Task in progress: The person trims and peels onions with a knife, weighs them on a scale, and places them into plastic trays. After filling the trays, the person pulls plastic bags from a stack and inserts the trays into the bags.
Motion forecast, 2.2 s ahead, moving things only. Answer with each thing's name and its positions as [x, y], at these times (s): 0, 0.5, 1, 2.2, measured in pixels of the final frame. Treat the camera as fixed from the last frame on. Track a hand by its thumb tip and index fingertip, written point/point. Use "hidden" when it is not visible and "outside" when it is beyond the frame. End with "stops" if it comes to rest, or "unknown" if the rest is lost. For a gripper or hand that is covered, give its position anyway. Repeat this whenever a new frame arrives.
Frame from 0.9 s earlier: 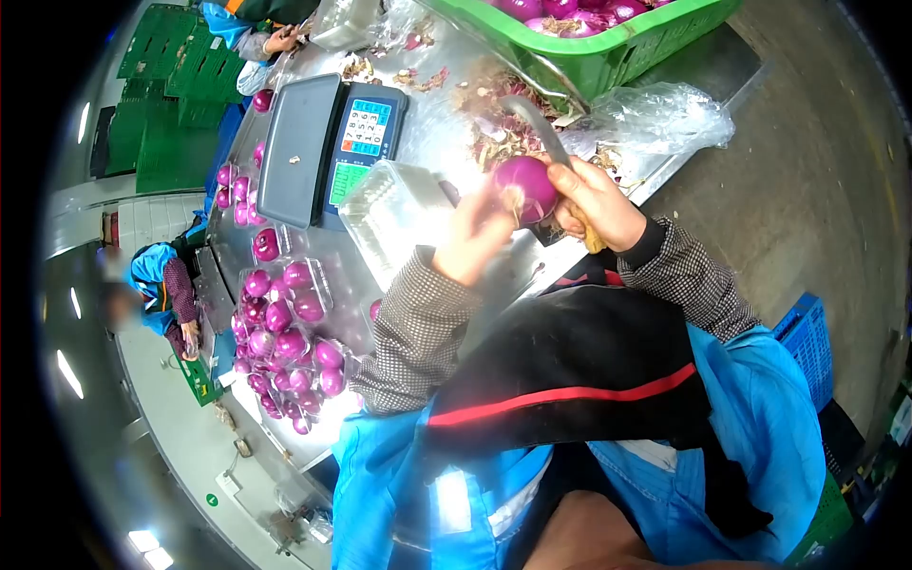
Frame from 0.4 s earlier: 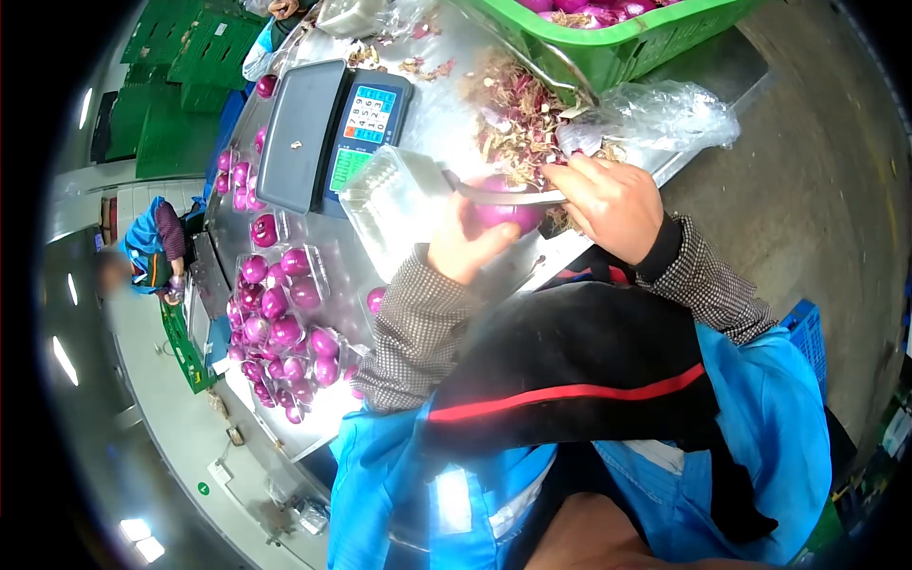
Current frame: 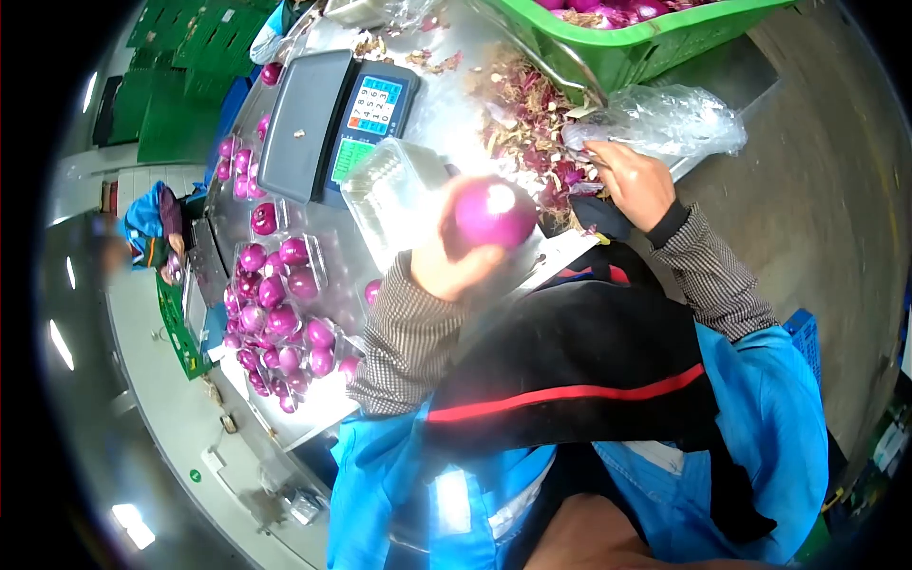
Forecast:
peeled red onion: [494, 215] [469, 212] [443, 220] [409, 328]
curved knife with yellow handle: [589, 157] [500, 200] [570, 158] [402, 303]
left hand: [507, 255]/[488, 174] [508, 232]/[447, 190] [479, 245]/[421, 196] [365, 318]/[348, 298]
right hand: [602, 168]/[590, 146] [543, 204]/[523, 171] [578, 169]/[573, 151] [419, 339]/[395, 306]

